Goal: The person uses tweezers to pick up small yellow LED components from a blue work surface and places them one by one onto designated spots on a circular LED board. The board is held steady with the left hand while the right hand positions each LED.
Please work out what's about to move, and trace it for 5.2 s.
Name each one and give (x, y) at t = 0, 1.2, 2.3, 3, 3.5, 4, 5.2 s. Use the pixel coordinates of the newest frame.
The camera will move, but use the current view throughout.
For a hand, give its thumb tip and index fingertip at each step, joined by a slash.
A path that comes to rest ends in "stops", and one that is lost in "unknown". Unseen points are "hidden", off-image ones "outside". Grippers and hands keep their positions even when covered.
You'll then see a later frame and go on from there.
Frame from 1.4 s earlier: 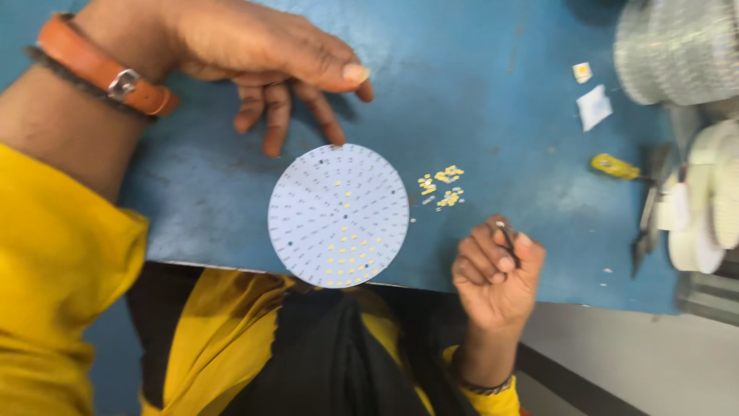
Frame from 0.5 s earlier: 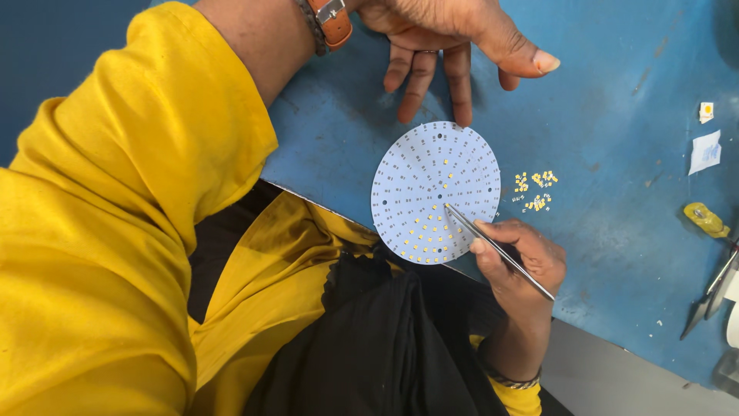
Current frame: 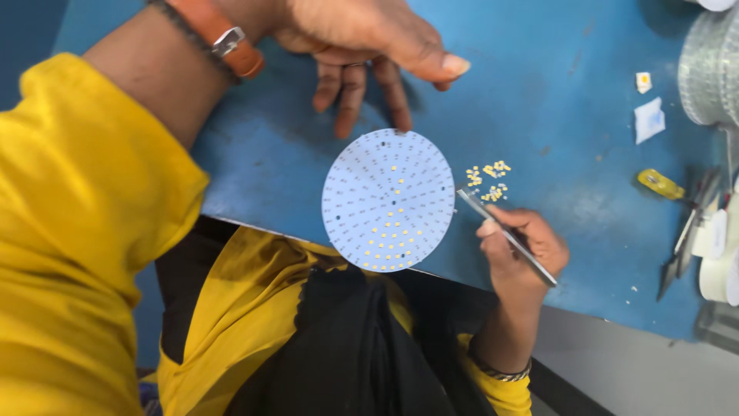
metal tweezers: (508, 238) (509, 239) (565, 224) (468, 254) (525, 219) (517, 221) (507, 224)
left hand: (447, 72)/(429, 71) (445, 86)/(423, 90) (454, 81)/(435, 88) (451, 79)/(427, 70) (454, 81)/(431, 71) (456, 82)/(430, 77) (459, 82)/(432, 78)
right hand: (490, 222)/(494, 211) (486, 223)/(495, 210) (581, 227)/(566, 225) (441, 245)/(450, 232) (509, 199)/(513, 193) (497, 201)/(503, 195) (488, 208)/(496, 200)

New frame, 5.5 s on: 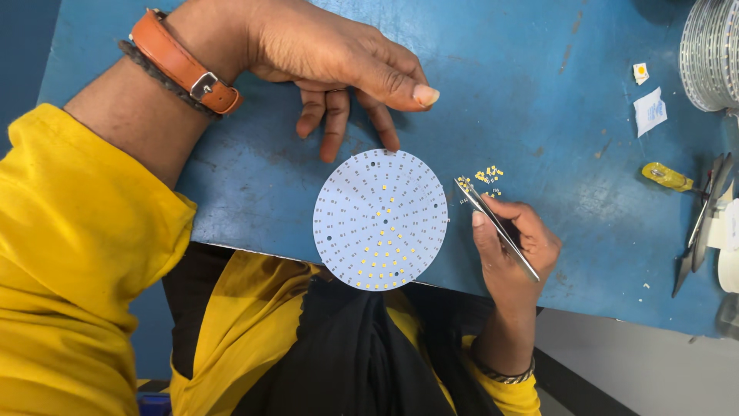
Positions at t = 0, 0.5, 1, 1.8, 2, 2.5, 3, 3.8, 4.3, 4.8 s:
metal tweezers: (498, 230) (498, 233) (480, 247) (407, 262) (448, 257) (504, 237) (492, 262) (503, 261) (513, 239) (508, 243)
right hand: (478, 212)/(488, 201) (477, 216)/(485, 205) (458, 226)/(465, 218) (388, 239)/(402, 235) (425, 234)/(439, 225) (485, 216)/(491, 211) (468, 243)/(472, 234) (481, 244)/(489, 233) (491, 221)/(498, 213) (486, 226)/(494, 214)

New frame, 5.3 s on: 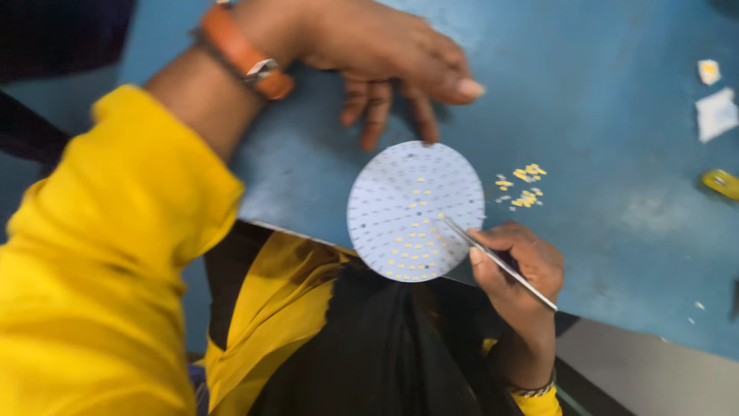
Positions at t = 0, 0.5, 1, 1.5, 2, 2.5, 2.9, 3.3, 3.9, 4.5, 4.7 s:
metal tweezers: (500, 263) (479, 237) (468, 230) (447, 245) (472, 242) (536, 241) (531, 239) (536, 239) (597, 244) (510, 282) (500, 281)
left hand: (468, 99)/(458, 92) (458, 88)/(440, 84) (448, 88)/(452, 93) (450, 94)/(448, 88) (456, 92)/(447, 76) (468, 100)/(457, 94) (465, 103)/(455, 93) (464, 104)/(453, 95) (475, 93)/(462, 98) (475, 78)/(449, 71) (469, 79)/(448, 72)
right hand: (474, 247)/(481, 236) (445, 231)/(456, 211) (437, 224)/(448, 208) (422, 229)/(433, 218) (446, 226)/(459, 214) (518, 223)/(522, 216) (509, 220)/(519, 209) (515, 221)/(522, 211) (613, 248)/(593, 248) (483, 264)/(491, 253) (475, 265)/(483, 254)

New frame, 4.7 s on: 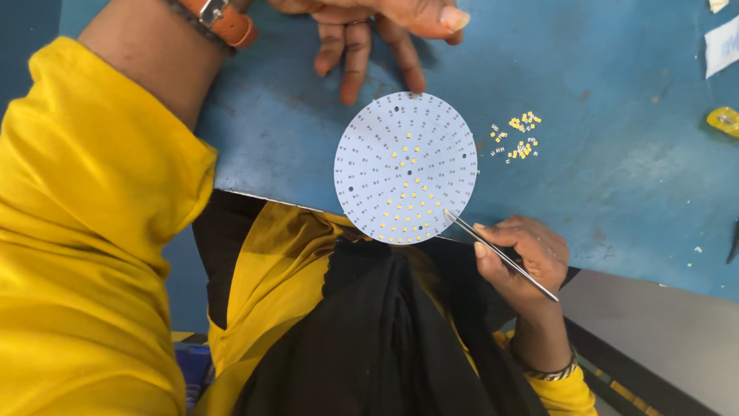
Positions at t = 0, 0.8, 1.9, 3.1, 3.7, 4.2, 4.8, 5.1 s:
metal tweezers: (502, 257) (537, 220) (529, 230) (526, 234) (524, 224) (523, 227) (480, 270) (475, 270)
left hand: (453, 33)/(435, 30) (447, 48)/(445, 47) (442, 50)/(447, 50) (443, 37)/(442, 37) (447, 42)/(445, 46) (446, 42)/(445, 45) (441, 27)/(439, 24) (443, 31)/(438, 23)
right hand: (475, 241)/(484, 229) (522, 202)/(533, 193) (510, 213)/(517, 202) (502, 219)/(512, 203) (500, 209)/(510, 194) (500, 214)/(510, 198) (458, 247)/(470, 242) (453, 248)/(466, 241)

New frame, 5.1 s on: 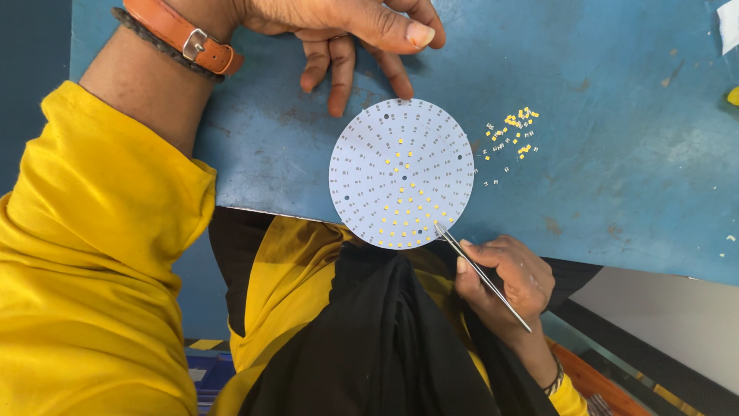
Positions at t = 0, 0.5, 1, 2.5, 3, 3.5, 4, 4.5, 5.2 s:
metal tweezers: (484, 277) (460, 288) (456, 287) (530, 226) (488, 284) (487, 277) (564, 225) (565, 221) (608, 231)
left hand: (415, 46)/(425, 30) (413, 46)/(422, 31) (416, 47)/(425, 33) (416, 57)/(433, 51) (417, 39)/(426, 31) (414, 42)/(424, 35) (423, 52)/(441, 45) (423, 52)/(439, 50) (425, 39)/(441, 37)
right hand: (460, 255)/(473, 248) (441, 264)/(454, 259) (439, 260)/(449, 257) (511, 208)/(518, 196) (466, 262)/(478, 258) (462, 256)/(476, 248) (546, 204)/(554, 197) (546, 199)/(555, 189) (628, 233)/(608, 239)

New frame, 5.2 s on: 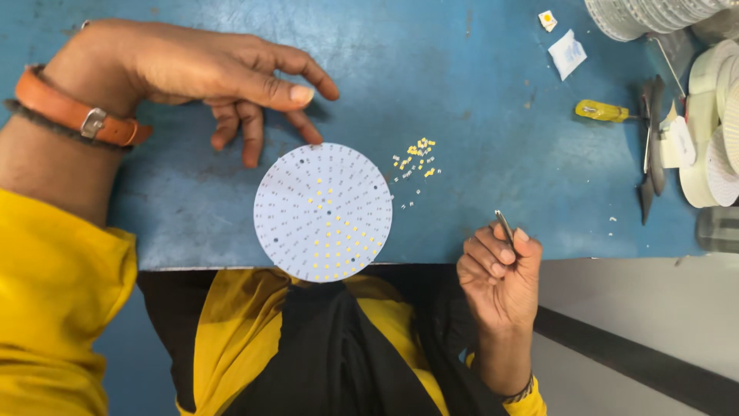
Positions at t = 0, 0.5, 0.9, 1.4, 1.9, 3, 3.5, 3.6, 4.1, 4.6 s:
metal tweezers: (507, 232) (419, 297) (416, 293) (478, 247) (450, 237) (496, 245) (454, 240) (451, 239) (403, 265) (388, 251)
round white LED board: (323, 213) (323, 213) (323, 213) (323, 213) (329, 172) (328, 188) stops
left hand: (307, 102)/(332, 92) (316, 75)/(332, 64) (307, 77)/(326, 64) (300, 51)/(280, 106) (312, 19)/(326, 12) (309, 52)/(328, 56) (304, 64)/(330, 58) (303, 64)/(329, 58) (295, 59)/(311, 50) (289, 70)/(305, 49)
right hand: (522, 231)/(508, 239) (397, 277)/(405, 274) (393, 274)/(401, 268) (498, 248)/(487, 271) (456, 234)/(439, 237) (473, 224)/(471, 221) (430, 232)/(439, 214) (430, 234)/(436, 214) (378, 248)/(385, 238) (362, 242)/(370, 227)

